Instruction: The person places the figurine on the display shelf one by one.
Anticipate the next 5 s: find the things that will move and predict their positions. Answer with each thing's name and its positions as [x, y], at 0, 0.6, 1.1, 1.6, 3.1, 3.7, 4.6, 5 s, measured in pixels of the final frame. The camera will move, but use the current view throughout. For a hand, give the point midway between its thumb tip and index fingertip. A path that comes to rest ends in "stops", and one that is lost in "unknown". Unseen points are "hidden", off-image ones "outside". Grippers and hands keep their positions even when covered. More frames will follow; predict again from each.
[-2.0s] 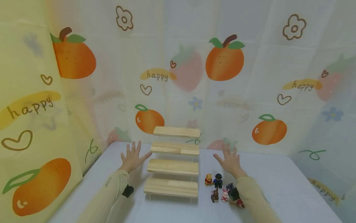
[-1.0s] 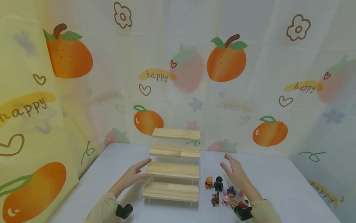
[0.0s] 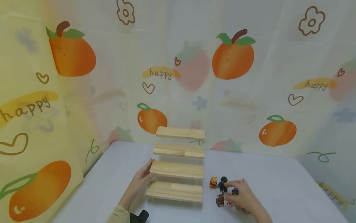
brown kangaroo figurine: [220, 201] [220, 201] [220, 201] [221, 198] [224, 180] [223, 173] [212, 156] [209, 146]
right hand: [219, 190] [217, 194] [218, 195] [216, 193] [222, 176] [219, 166] [210, 152] [206, 142]

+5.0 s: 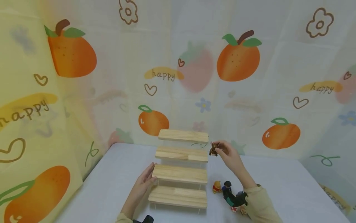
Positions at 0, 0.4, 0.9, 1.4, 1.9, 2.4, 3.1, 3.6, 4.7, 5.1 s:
brown kangaroo figurine: [214, 150] [208, 140] [198, 134] [186, 133] [180, 133] [172, 132] [168, 131] stops
right hand: [211, 146] [205, 135] [195, 129] [183, 129] [177, 129] [169, 127] [165, 126] [166, 124] [197, 149] [213, 162]

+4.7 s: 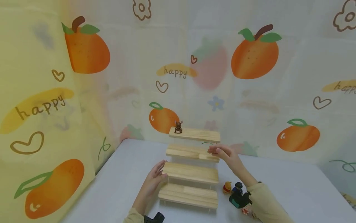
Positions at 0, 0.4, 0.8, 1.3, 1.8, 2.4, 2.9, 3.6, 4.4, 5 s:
Winnie the Pooh figurine: [227, 188] [227, 188] [227, 188] [227, 188] [227, 187] [227, 187] [226, 178] [226, 162] [225, 150] [214, 139]
right hand: [209, 148] [225, 162] [223, 175] [221, 183] [221, 186] [221, 184] [220, 176] [222, 158] [222, 145] [212, 134]

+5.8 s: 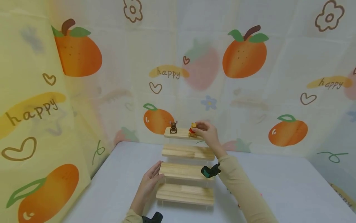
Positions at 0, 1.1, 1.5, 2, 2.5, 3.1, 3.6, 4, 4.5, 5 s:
Winnie the Pooh figurine: [192, 130] [184, 128] stops
right hand: [191, 126] [181, 126] [180, 125] [180, 126] [186, 125] [198, 132] [212, 136] [224, 148] [226, 162] [228, 171]

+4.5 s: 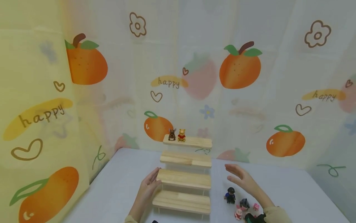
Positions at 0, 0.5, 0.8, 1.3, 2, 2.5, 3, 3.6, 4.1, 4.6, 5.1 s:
blue and black person figurine: [230, 196] [230, 196] [230, 196] [230, 195] [231, 195] [231, 190] [231, 178] [230, 158] [220, 145] [210, 141] [206, 139]
right hand: [223, 169] [225, 179] [224, 184] [224, 189] [225, 190] [229, 184] [229, 172] [228, 152] [218, 140] [209, 136] [205, 134]

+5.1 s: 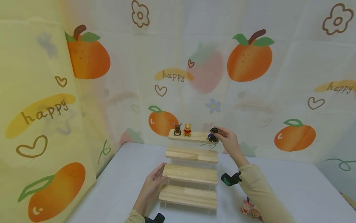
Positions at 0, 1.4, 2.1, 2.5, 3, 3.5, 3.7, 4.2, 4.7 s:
blue and black person figurine: [213, 135] [200, 132] stops
right hand: [211, 130] [198, 127] [197, 126] [196, 127] [198, 130] [199, 130] [200, 131] [216, 138] [236, 145]

